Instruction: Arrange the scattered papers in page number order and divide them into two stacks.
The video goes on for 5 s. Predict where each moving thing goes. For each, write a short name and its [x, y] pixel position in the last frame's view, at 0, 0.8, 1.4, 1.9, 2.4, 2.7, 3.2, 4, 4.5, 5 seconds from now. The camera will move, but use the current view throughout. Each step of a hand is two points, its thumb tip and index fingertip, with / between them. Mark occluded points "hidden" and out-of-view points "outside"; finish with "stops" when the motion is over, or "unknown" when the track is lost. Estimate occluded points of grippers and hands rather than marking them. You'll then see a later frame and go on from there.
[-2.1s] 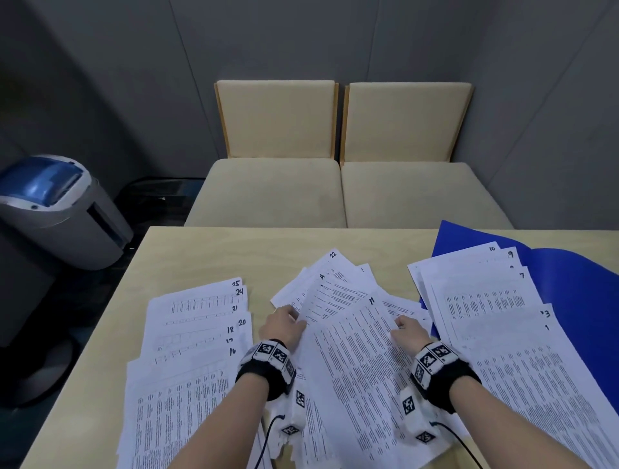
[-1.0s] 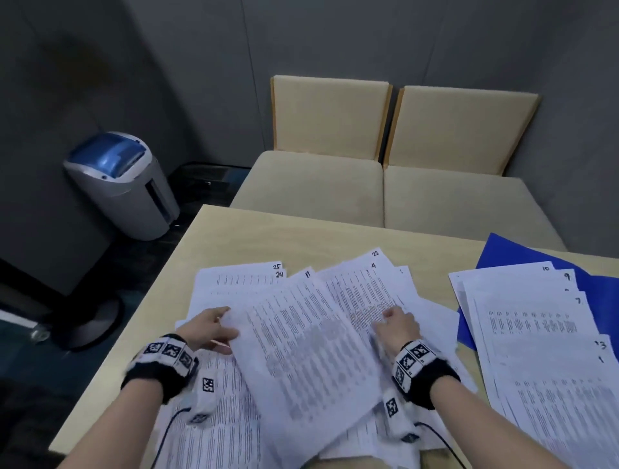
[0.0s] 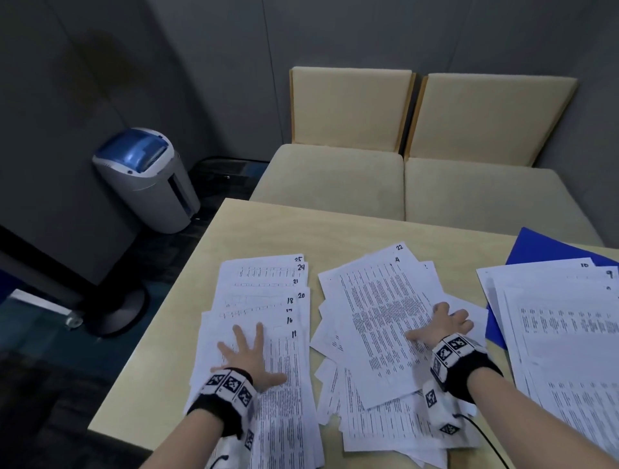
printed sheet numbered 11: [266, 406] [256, 318] [260, 311] stops
printed sheet numbered 4: [379, 329] [379, 329] [407, 312] [521, 323] [536, 312] [545, 269] [585, 340] [573, 331] stops
printed sheet numbered 22: [382, 256] [382, 256] [382, 256] [382, 256] [382, 256] [382, 256] [382, 256] [388, 315] [403, 344] [407, 364]
fanned stack of high-numbered sheets: [256, 324] [263, 264] [267, 259] stops
printed sheet numbered 1: [585, 411] [585, 411] [585, 411] [585, 411] outside outside outside [608, 417] stops
left hand: [288, 373]/[259, 323] [282, 280]/[275, 255] [355, 265]/[356, 271] [430, 250]/[426, 253] [449, 245]/[445, 250] [465, 220]/[462, 222] [551, 324]/[547, 322] [359, 279]/[345, 256] [365, 286]/[370, 289] [347, 289]/[344, 278]
right hand: [406, 336]/[437, 315] [406, 331]/[442, 310] [421, 327]/[439, 313] [578, 377]/[561, 321] [585, 370]/[565, 351] outside [604, 367]/[578, 358] [456, 340]/[460, 321] [444, 302]/[450, 284] [463, 333]/[464, 331]

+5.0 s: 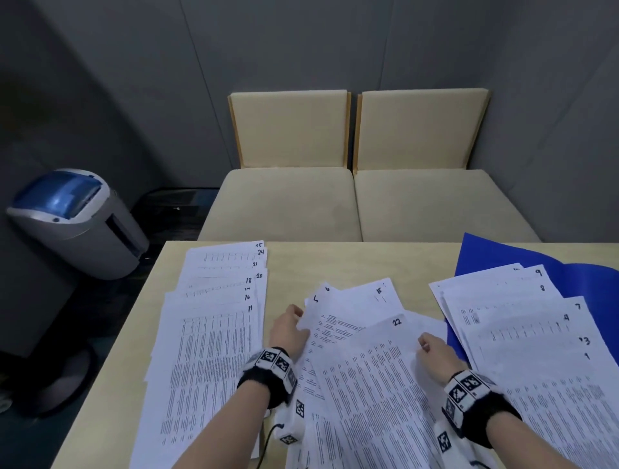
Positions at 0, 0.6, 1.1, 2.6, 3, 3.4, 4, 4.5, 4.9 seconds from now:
printed sheet numbered 22: [377, 396] [350, 269] [316, 229] [183, 293] [241, 276] stops
printed sheet numbered 5: [329, 334] [329, 334] [329, 334] [329, 334] [329, 334] [329, 334] [329, 334] [355, 374] [355, 368]
fanned stack of high-numbered sheets: [213, 314] [213, 314] [219, 304] [198, 322] [204, 320] [204, 325] stops
left hand: [306, 326]/[302, 314] [236, 297]/[243, 255] [233, 280]/[236, 276] [212, 297]/[225, 293] [227, 292]/[229, 288] [233, 288]/[242, 261] [318, 339]/[294, 320] [296, 348]/[295, 327] [308, 336]/[306, 336]
right hand: [426, 353]/[426, 352] [396, 266]/[387, 253] [351, 241]/[355, 239] [243, 284]/[245, 277] [258, 271]/[258, 268] [279, 261]/[272, 254] [398, 351]/[394, 334] [389, 347]/[392, 328] [391, 348]/[392, 329]

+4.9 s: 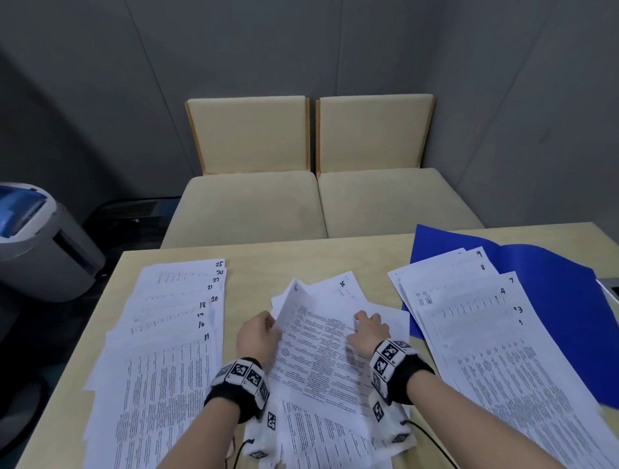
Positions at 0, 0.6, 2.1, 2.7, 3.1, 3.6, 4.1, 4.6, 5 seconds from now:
printed sheet numbered 4: [469, 307] [469, 307] [469, 307] [477, 322] [478, 337] [510, 334] [503, 336] [496, 321] [496, 321]
printed sheet numbered 5: [319, 353] [341, 383] [347, 327] [349, 307] [352, 234] [452, 261] [478, 310] hidden hidden
printed sheet numbered 6: [287, 293] [287, 293] [336, 252] [342, 229] [330, 173] [430, 210] [489, 295] [476, 304] [481, 300]
printed sheet numbered 1: [508, 387] [508, 387] [508, 387] [508, 387] [522, 403] [536, 399] [533, 398] [526, 385] [526, 385]
left hand: [276, 331]/[274, 331] [274, 334]/[262, 316] [307, 287]/[303, 278] [312, 266]/[304, 261] [307, 218]/[302, 214] [409, 247]/[401, 238] [470, 320]/[461, 313] [464, 295]/[456, 287] [312, 313]/[299, 305]
right hand: [355, 334]/[356, 317] [355, 324]/[360, 328] [485, 314]/[464, 285] [485, 337]/[473, 301] [494, 324]/[482, 328] [519, 326]/[529, 326] [513, 327]/[510, 322] [507, 328]/[490, 310] [406, 321]/[394, 305]

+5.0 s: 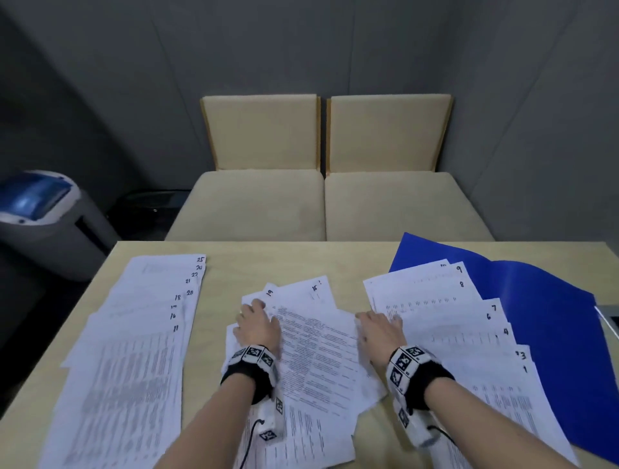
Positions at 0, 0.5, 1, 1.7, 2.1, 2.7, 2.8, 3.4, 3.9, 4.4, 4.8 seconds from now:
printed sheet numbered 19: [309, 363] [309, 363] [287, 360] [284, 324] [270, 295] [260, 292] [262, 283] [184, 324] [152, 312] [140, 311] [140, 311]
printed sheet numbered 12: [309, 440] [309, 440] [309, 440] [309, 440] [309, 440] [309, 440] [309, 440] [309, 440] [309, 440] [309, 440] [287, 397]
fanned stack of high-numbered sheets: [140, 324] [140, 324] [140, 324] [140, 324] [140, 324] [148, 327] [146, 329] [139, 338] stops
left hand: [275, 315]/[264, 306] [265, 340]/[234, 325] [250, 325]/[244, 332] [160, 298]/[171, 277] [162, 310]/[170, 284] [166, 328]/[172, 292] [162, 328]/[168, 297] [151, 333]/[154, 315] [149, 336]/[159, 315] [261, 342]/[255, 316] [262, 351]/[249, 322]
right hand: [365, 332]/[358, 314] [336, 364]/[339, 339] [335, 353]/[337, 334] [319, 312]/[313, 305] [306, 292]/[308, 287] [298, 289]/[301, 286] [299, 290]/[295, 283] [202, 329]/[197, 329] [179, 345]/[183, 346] [308, 337]/[316, 329] [312, 358]/[323, 343]

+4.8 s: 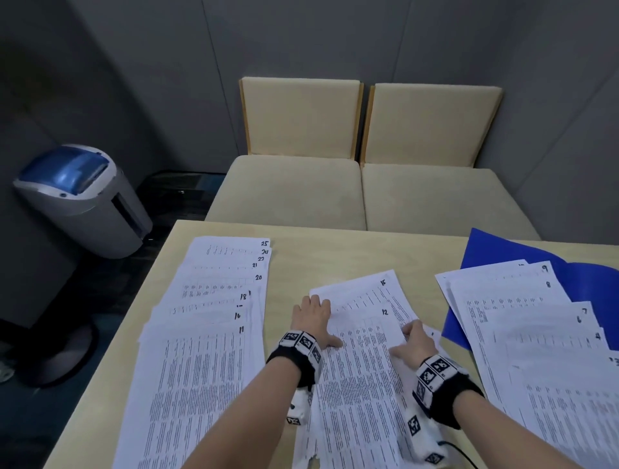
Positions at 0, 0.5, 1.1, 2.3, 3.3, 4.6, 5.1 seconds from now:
printed sheet numbered 11: [189, 398] [189, 398] [189, 418] [205, 426] [197, 387] stops
printed sheet numbered 12: [360, 387] [361, 380] [340, 283] [198, 339] stops
printed sheet numbered 15: [363, 295] [363, 295] [363, 295] [363, 295] [387, 383] [412, 400] [412, 400]
printed sheet numbered 2: hidden hidden hidden hidden [359, 296] [448, 268] [473, 290]
printed sheet numbered 1: [575, 416] [575, 416] [575, 416] [575, 416] [575, 416] [575, 416] outside
left hand: [339, 339]/[323, 309] [240, 317]/[245, 305] [226, 345]/[230, 327] [227, 344]/[232, 339] [344, 329]/[342, 322] [385, 209]/[385, 209] [406, 243]/[406, 244]
right hand: [393, 350]/[404, 335] [405, 341]/[404, 340] [389, 288]/[387, 285] [275, 366]/[271, 363] [408, 329]/[420, 337] [563, 390]/[549, 358] [574, 381]/[592, 385]

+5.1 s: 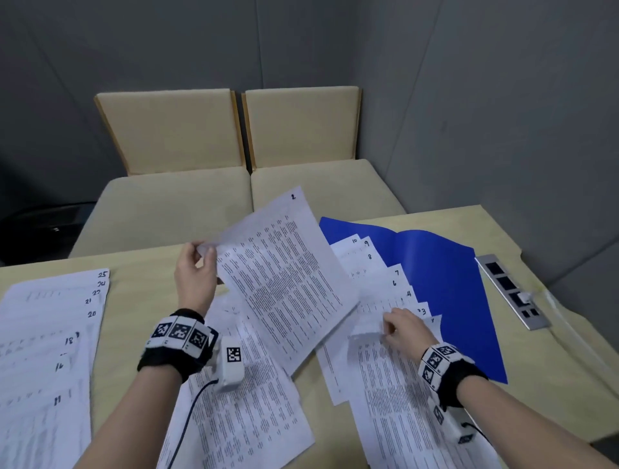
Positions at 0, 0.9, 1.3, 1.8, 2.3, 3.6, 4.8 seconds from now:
printed sheet numbered 15: [247, 401] [247, 401] [247, 401] [247, 401] [214, 392] [199, 391] [149, 321]
printed sheet numbered 2: [285, 278] [387, 349] [376, 320] stops
printed sheet numbered 13: hidden hidden hidden hidden [244, 331] [240, 333] [225, 276]
printed sheet numbered 14: hidden [276, 339] [276, 339] [273, 347] [227, 399] [226, 391] [204, 399]
printed sheet numbered 1: [406, 401] [416, 397] [383, 373] stops
left hand: [210, 248]/[212, 249] [352, 334]/[351, 332] [257, 318]/[255, 311] [224, 357]/[206, 334] [186, 361]/[181, 357] [180, 354]/[184, 342] [143, 368]/[155, 352]
right hand: [384, 336]/[389, 336] [396, 327]/[390, 331] [339, 321]/[328, 321] [276, 343]/[278, 339] [270, 304]/[266, 300] [211, 305]/[211, 301] [266, 245]/[265, 236]

